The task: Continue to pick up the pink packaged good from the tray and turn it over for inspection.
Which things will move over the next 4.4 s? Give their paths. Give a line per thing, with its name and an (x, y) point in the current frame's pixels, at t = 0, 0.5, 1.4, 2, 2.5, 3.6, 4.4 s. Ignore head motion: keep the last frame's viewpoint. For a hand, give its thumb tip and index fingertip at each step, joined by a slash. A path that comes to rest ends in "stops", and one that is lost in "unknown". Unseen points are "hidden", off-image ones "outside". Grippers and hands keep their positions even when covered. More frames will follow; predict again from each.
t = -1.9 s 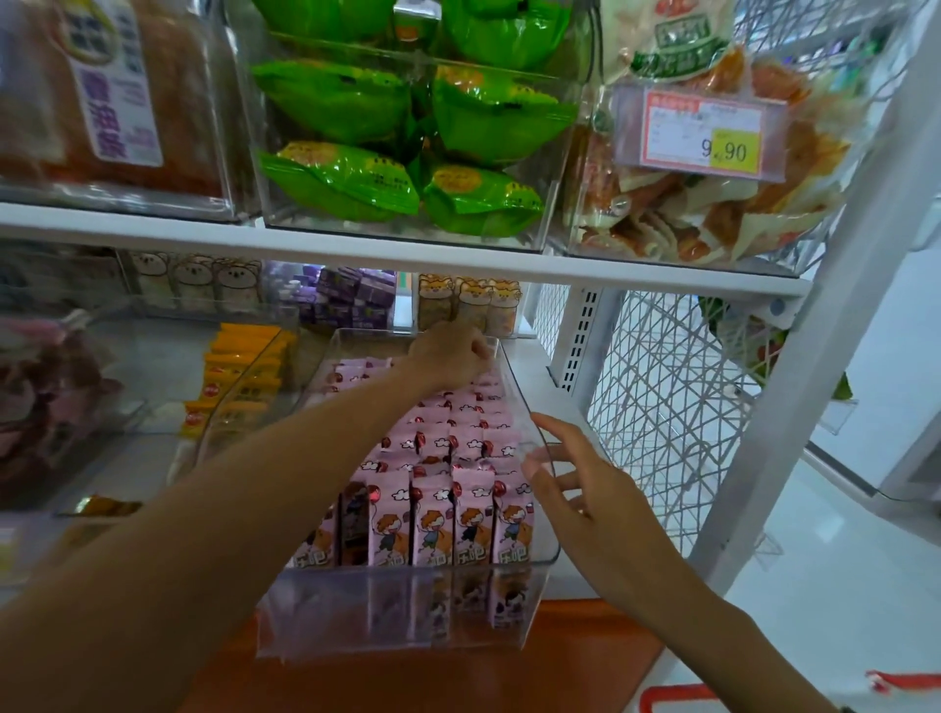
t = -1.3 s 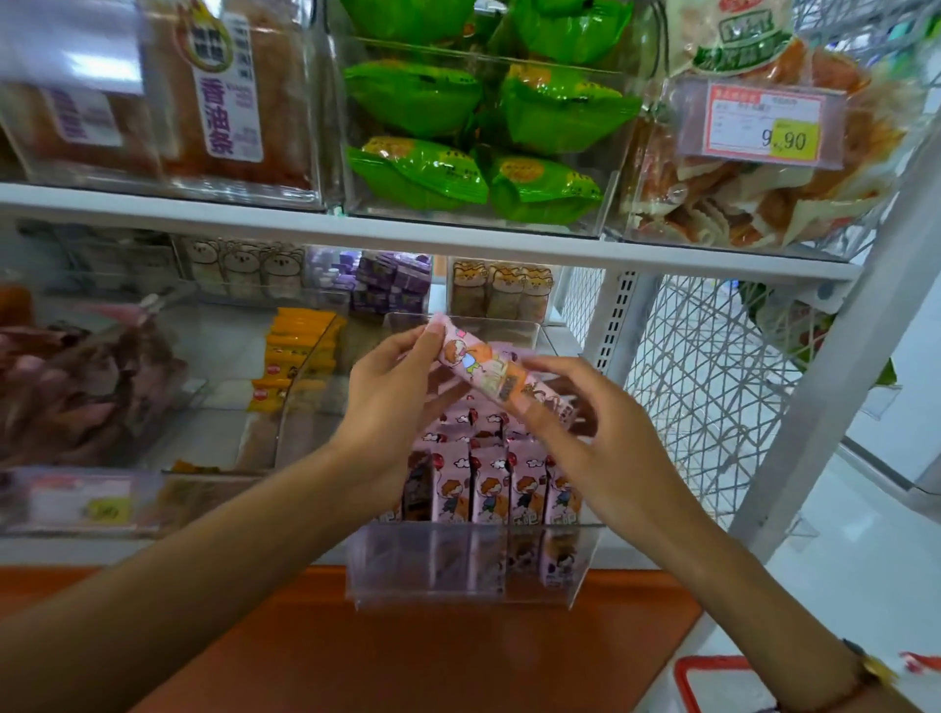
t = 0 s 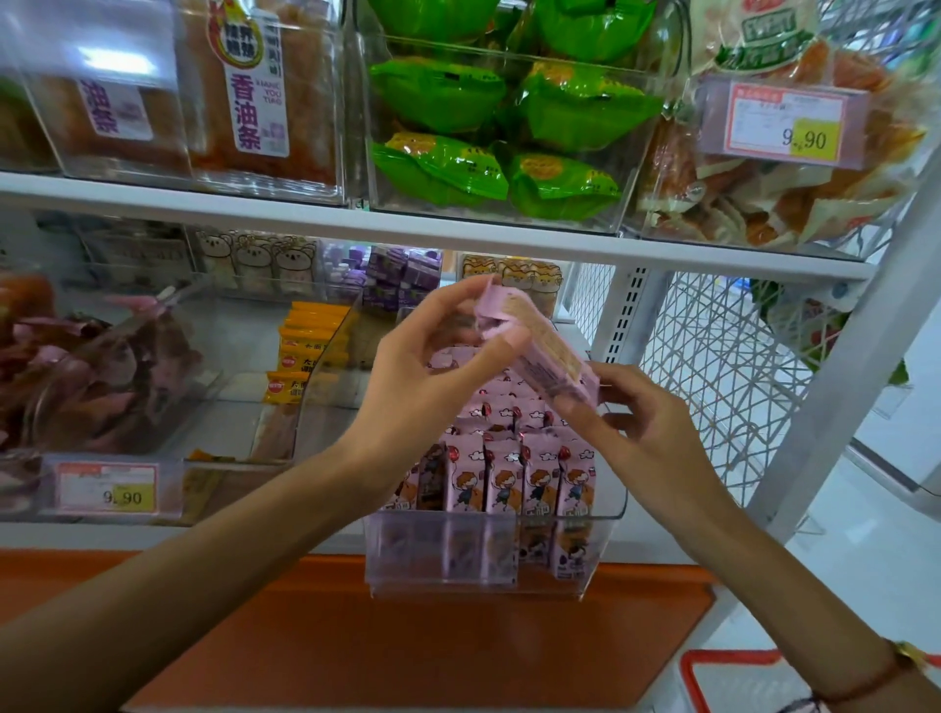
pink snack packet: (538, 345) (506, 367) (528, 334) (541, 339) (539, 357) hidden hidden
left hand: (516, 336)/(504, 274) (523, 327)/(489, 281) (544, 332)/(517, 311) (552, 338)/(539, 297) (539, 350)/(516, 369) (459, 319)/(478, 314) (508, 414)/(512, 341)
right hand: (562, 403)/(552, 363) (533, 421)/(515, 373) (590, 422)/(590, 386) (590, 425)/(593, 387) (582, 434)/(587, 382) (485, 392)/(485, 346) (504, 397)/(518, 346)

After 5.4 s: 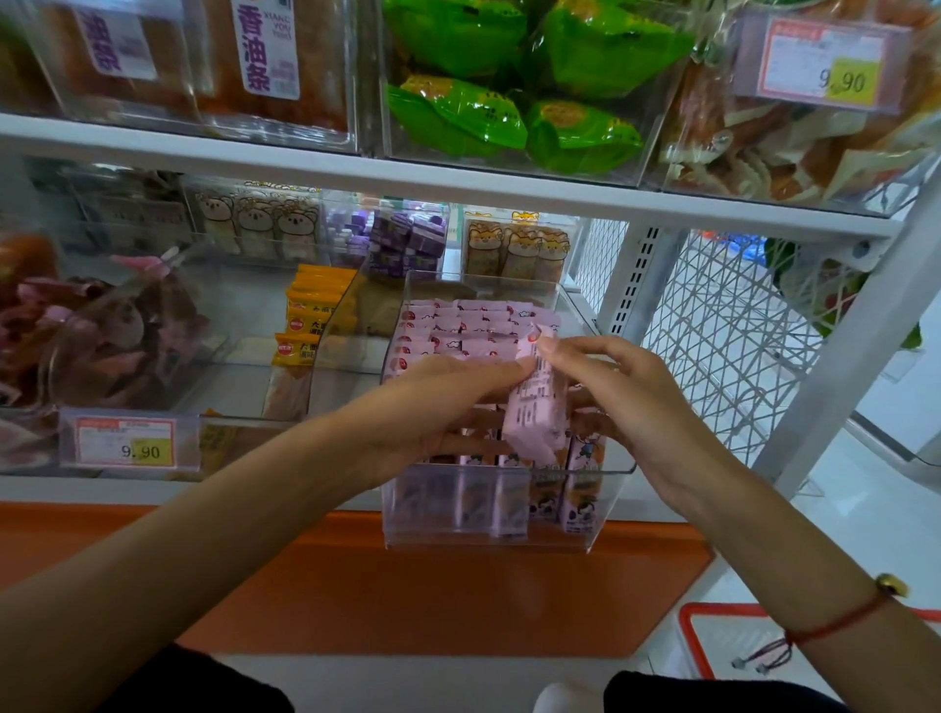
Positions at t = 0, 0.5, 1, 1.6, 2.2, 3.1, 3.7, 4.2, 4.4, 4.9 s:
pink snack packet: (537, 397) (511, 320) (555, 335) (541, 309) (554, 333) hidden hidden hidden hidden hidden
pink snack packet: hidden hidden hidden hidden hidden (563, 322) (526, 355) (516, 330) (514, 335) (530, 374)
left hand: (534, 370)/(545, 399) (511, 331)/(504, 312) (529, 336)/(536, 323) (552, 315)/(540, 286) (563, 338)/(552, 315) (574, 295)/(572, 296) (472, 300)/(487, 279) (511, 358)/(501, 314) (523, 365)/(520, 308) (517, 364)/(538, 375)
right hand: (540, 338)/(539, 342) (515, 370)/(543, 289) (608, 331)/(586, 313) (611, 371)/(603, 351) (612, 372)/(603, 351) (613, 370)/(606, 345) (510, 350)/(506, 325) (516, 324)/(513, 295) (522, 331)/(539, 299) (539, 322)/(535, 326)

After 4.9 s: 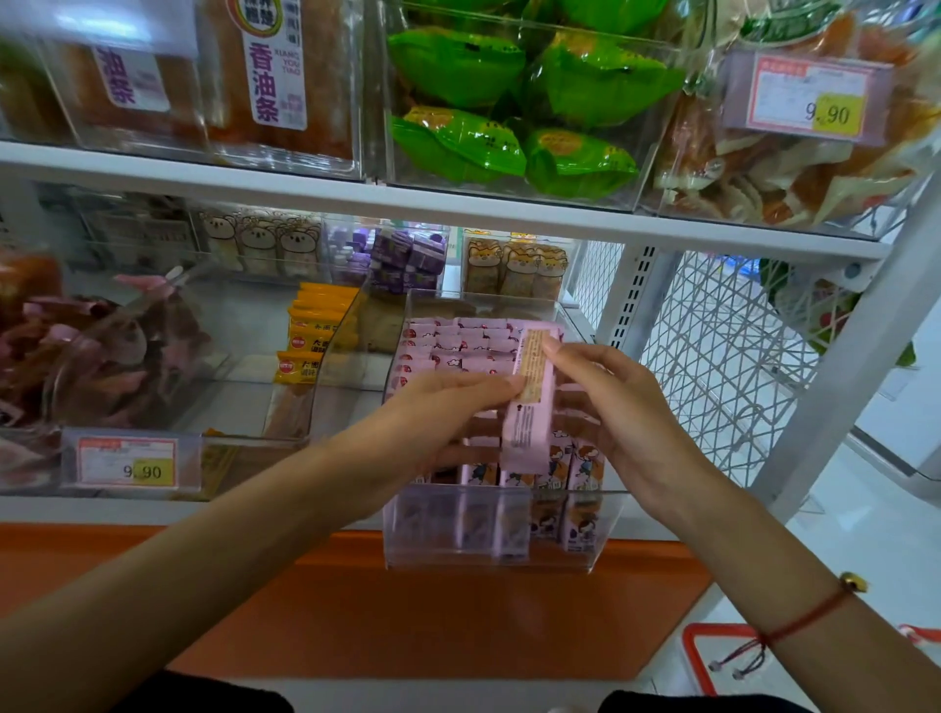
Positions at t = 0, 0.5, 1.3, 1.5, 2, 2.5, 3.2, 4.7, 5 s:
pink snack packet: (531, 394) (511, 361) (534, 310) (526, 311) (538, 343) (557, 361) hidden hidden hidden
pink snack packet: hidden hidden hidden hidden hidden hidden (565, 351) (531, 361) (538, 380)
left hand: (518, 385)/(539, 395) (516, 383)/(520, 334) (512, 320)/(499, 284) (529, 296)/(511, 279) (545, 346)/(544, 323) (569, 360)/(537, 374) (566, 316)/(562, 313) (530, 401)/(534, 322) (526, 369)/(538, 378)
right hand: (540, 343)/(535, 346) (510, 383)/(521, 307) (631, 338)/(639, 320) (594, 409)/(608, 367) (602, 430)/(604, 364) (601, 415)/(612, 370) (606, 421)/(605, 358) (556, 352)/(565, 321) (574, 337)/(562, 356)

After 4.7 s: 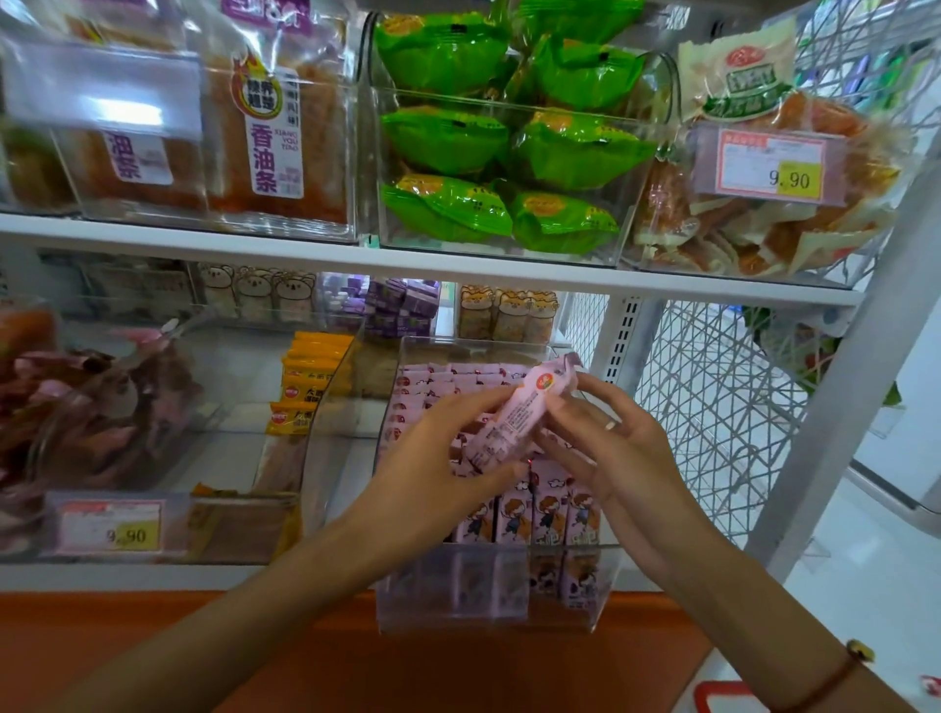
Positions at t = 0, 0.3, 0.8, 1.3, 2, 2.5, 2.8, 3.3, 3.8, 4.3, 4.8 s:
pink snack packet: (522, 413) (529, 432) (532, 429) (498, 423) (499, 386) (534, 361) (545, 377) (531, 395) (556, 409) hidden hidden
pink snack packet: hidden hidden hidden hidden hidden hidden hidden hidden hidden (561, 432) (554, 373)
left hand: (522, 454)/(524, 374) (517, 422)/(529, 430) (532, 457)/(514, 410) (493, 445)/(501, 391) (512, 398)/(511, 379) (513, 356)/(499, 327) (538, 368)/(522, 346) (524, 387)/(516, 371) (568, 417)/(564, 385) (579, 418)/(570, 419) (533, 311)/(532, 319)
right hand: (546, 404)/(555, 371) (563, 389)/(553, 406) (562, 399)/(541, 385) (539, 443)/(532, 389) (517, 475)/(543, 366) (602, 420)/(615, 370) (605, 444)/(595, 412) (607, 448)/(610, 416) (610, 453)/(605, 426) (612, 464)/(619, 449) (623, 384)/(617, 372)

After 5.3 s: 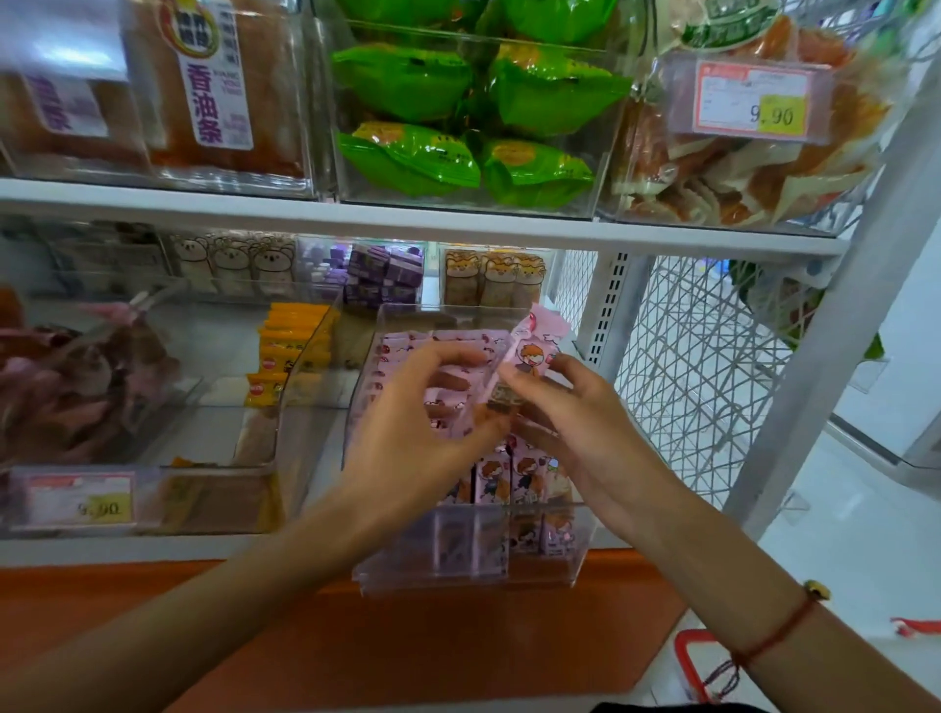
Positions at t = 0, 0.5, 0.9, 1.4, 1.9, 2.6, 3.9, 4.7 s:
pink snack packet: (518, 368) (504, 378) (514, 413) (530, 414) (539, 352) (658, 355) hidden hidden
pink snack packet: hidden hidden hidden hidden hidden hidden (552, 411) (557, 337)
left hand: (513, 412)/(496, 352) (506, 405)/(507, 352) (509, 402)/(517, 391) (525, 435)/(551, 416) (518, 381)/(512, 333) (570, 419)/(544, 378) (568, 450)/(556, 405) (544, 379)/(510, 318)
right hand: (495, 367)/(508, 351) (518, 361)/(523, 337) (520, 366)/(507, 382) (509, 371)/(548, 372) (544, 355)/(541, 331) (677, 338)/(682, 320) (536, 400)/(540, 379) (605, 291)/(605, 302)

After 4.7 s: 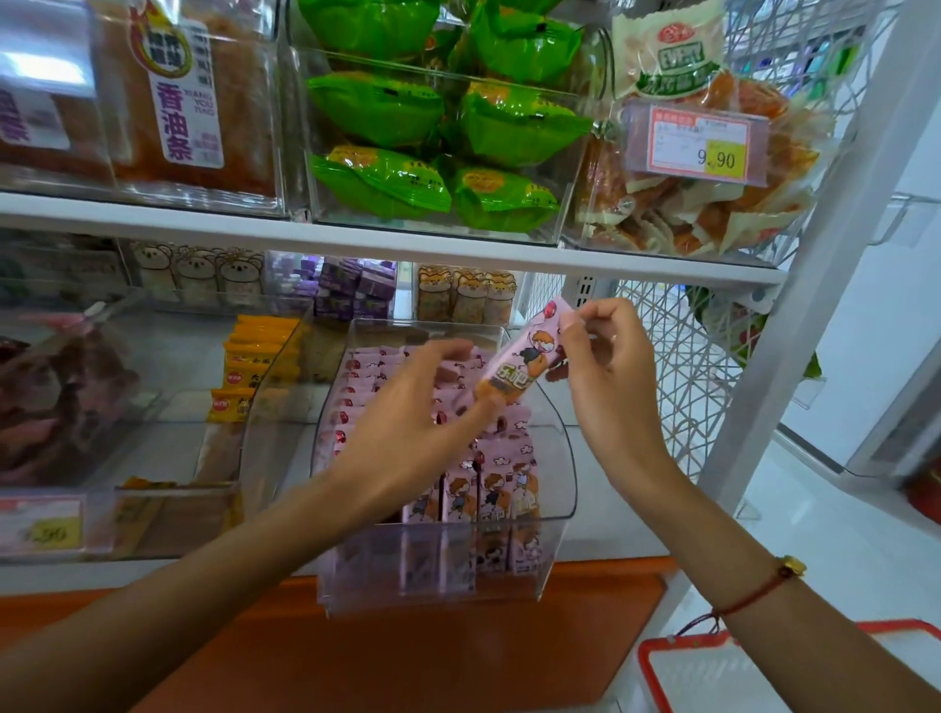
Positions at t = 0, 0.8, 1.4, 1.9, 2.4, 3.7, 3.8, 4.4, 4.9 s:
pink snack packet: (523, 357) (486, 392) (490, 389) (494, 388) (501, 395) (521, 443) hidden hidden hidden
pink snack packet: (526, 507) (526, 507) (526, 507) (526, 507) (526, 507) (526, 507) (530, 488) (527, 360) (520, 392)
left hand: (511, 398)/(479, 337) (479, 407)/(485, 399) (488, 425)/(486, 381) (488, 418)/(465, 366) (504, 425)/(499, 357) (537, 491)/(539, 450) (536, 457)/(539, 421) (519, 425)/(484, 349) (513, 408)/(507, 395)
right hand: (570, 313)/(569, 324) (487, 378)/(482, 357) (496, 417)/(491, 355) (495, 381)/(487, 370) (532, 422)/(531, 367) (530, 407)/(516, 374) (550, 371)/(531, 361) (516, 365)/(512, 361) (534, 364)/(537, 347)

